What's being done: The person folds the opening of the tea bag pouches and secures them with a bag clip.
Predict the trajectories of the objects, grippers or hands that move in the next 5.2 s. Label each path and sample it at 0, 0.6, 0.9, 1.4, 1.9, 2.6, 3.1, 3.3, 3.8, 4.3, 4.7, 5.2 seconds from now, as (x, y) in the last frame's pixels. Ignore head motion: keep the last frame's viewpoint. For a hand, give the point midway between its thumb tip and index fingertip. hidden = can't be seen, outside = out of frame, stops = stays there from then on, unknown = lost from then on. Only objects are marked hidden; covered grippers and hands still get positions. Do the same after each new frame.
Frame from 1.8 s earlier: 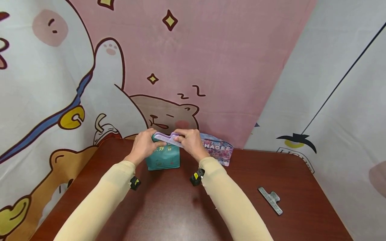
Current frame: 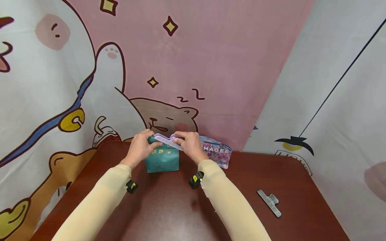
teal tea pouch: (162, 157) (162, 157) (162, 157) (166, 157) (169, 157) (176, 157) stops
left hand: (163, 142) (164, 143) (164, 143) (164, 142) (164, 141) (168, 140) (173, 143) (176, 144) (183, 148) (193, 154) (198, 157) (206, 157)
right hand: (176, 137) (175, 137) (175, 137) (176, 137) (179, 139) (190, 144) (203, 150) (209, 151) (221, 156) (229, 158) (234, 158) (239, 161)

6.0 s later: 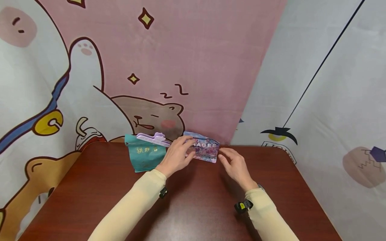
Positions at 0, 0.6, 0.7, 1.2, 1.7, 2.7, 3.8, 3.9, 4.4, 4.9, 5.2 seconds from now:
left hand: (200, 147) (202, 143) (203, 142) (206, 140) (208, 140) (208, 138) (209, 140) (210, 141) stops
right hand: (224, 153) (225, 150) (225, 149) (224, 146) (224, 146) (220, 144) (218, 146) (218, 146) (216, 144) stops

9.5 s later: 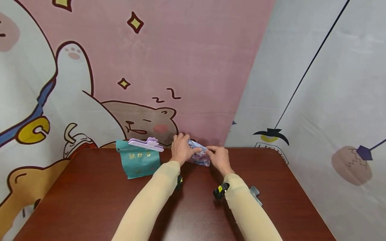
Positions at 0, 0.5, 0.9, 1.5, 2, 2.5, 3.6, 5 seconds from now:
right hand: (210, 149) (210, 149) (211, 150) (214, 150) (219, 153) (224, 156) (237, 168) (253, 184)

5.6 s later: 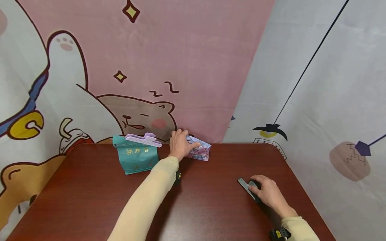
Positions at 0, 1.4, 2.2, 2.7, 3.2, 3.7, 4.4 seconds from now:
dark grey-green bag clip: (249, 189) (250, 190) (247, 187) (244, 181) (241, 178) (238, 175) (234, 169)
right hand: (254, 185) (257, 188) (255, 186) (251, 182) (248, 177) (245, 171) (241, 167)

